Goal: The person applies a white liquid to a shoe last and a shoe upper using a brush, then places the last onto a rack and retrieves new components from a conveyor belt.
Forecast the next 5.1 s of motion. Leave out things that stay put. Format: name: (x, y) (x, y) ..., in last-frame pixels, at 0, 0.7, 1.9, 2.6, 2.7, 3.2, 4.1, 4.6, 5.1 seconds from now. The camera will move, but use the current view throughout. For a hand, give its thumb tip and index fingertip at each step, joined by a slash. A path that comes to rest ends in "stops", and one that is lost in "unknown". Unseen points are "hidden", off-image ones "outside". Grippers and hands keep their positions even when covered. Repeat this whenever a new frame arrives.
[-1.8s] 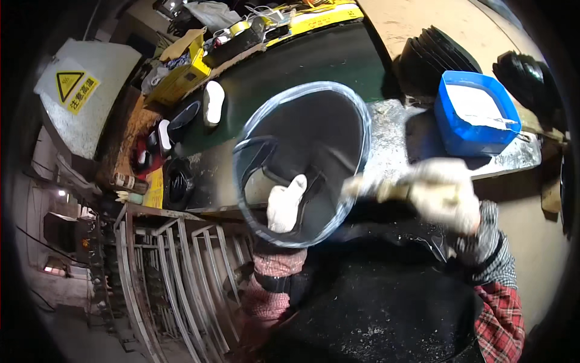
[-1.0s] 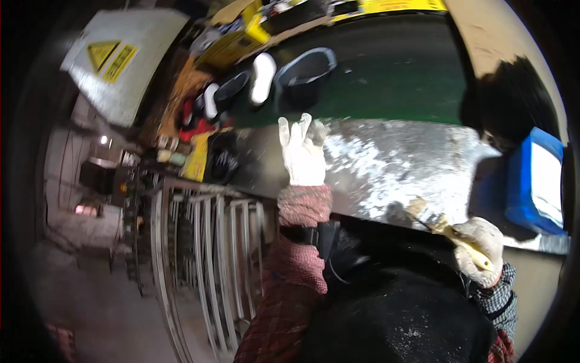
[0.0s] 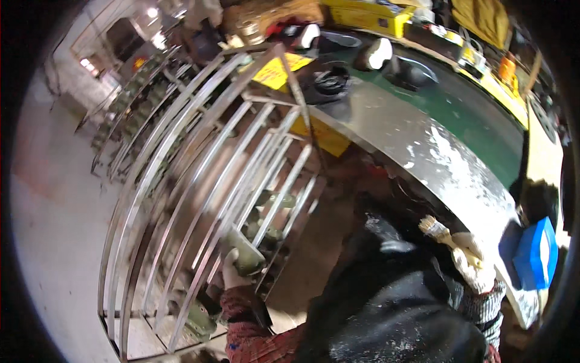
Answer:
wooden-handled glue brush: (446, 237) (541, 269) (463, 217) (477, 203) (492, 191) (466, 211) (552, 175) (494, 90) (515, 213)
shoe last with white insole: (243, 251) (450, 206) (441, 199) (433, 203) (431, 202) (436, 170) (447, 77) stops
stack of black shoe uppers: (539, 200) (539, 200) (539, 200) (539, 200) (539, 200) (539, 200) (530, 195) (436, 83) (393, 114)
left hand: (231, 251)/(241, 241) (414, 192)/(432, 211) (395, 197)/(423, 218) (393, 197)/(416, 229) (388, 199)/(412, 224) (391, 163)/(414, 194) (519, 171)/(519, 175) (452, 112)/(439, 81) (390, 114)/(394, 93)
right hand: (456, 253)/(459, 238) (545, 272)/(542, 273) (472, 206)/(468, 201) (491, 211)/(486, 207) (492, 203)/(492, 194) (467, 232)/(469, 220) (541, 193)/(545, 183) (479, 120)/(484, 107) (522, 234)/(526, 224)

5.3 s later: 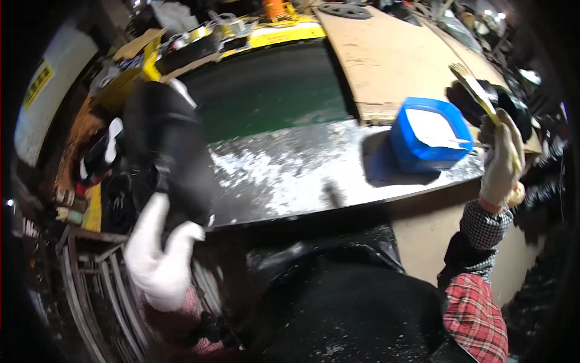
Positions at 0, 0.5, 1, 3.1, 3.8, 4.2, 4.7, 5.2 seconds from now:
wooden-handled glue brush: (480, 98) (476, 138) (321, 167) (356, 198) (286, 242) (303, 228) (472, 132) (355, 196)
black shoe upper: (170, 154) (264, 184) (262, 209) (182, 103) stops
shoe last with white insole: hidden hidden hidden hidden outside (203, 359) (269, 227) (255, 232)
left hand: (191, 222)/(168, 192) (253, 198)/(254, 168) (273, 229)/(264, 214) (215, 143)/(219, 138) outside outside/(211, 354) (247, 274)/(282, 225) (235, 258)/(273, 251)
right hand: (497, 127)/(491, 111) (476, 140)/(476, 136) (348, 182)/(342, 158) (379, 212)/(375, 196) (313, 253)/(311, 229) (336, 232)/(326, 215) (470, 125)/(468, 126) (383, 195)/(378, 183)

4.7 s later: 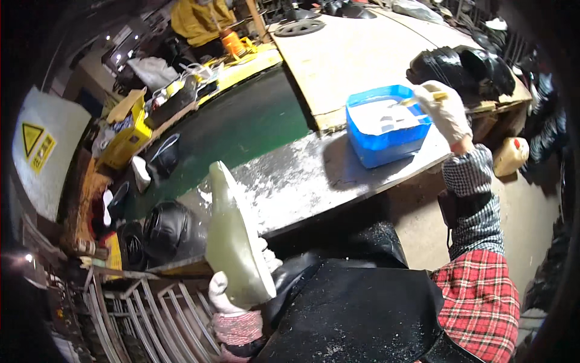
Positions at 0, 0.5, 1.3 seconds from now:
wooden-handled glue brush: (419, 100) (293, 199) (247, 257)
shoe last with white insole: (236, 240) (243, 253) (254, 241)
left hand: (220, 279)/(251, 238) (230, 277)/(262, 267) (232, 271)/(261, 253)
right hand: (412, 94)/(414, 96) (318, 191)/(312, 181) (252, 254)/(251, 243)

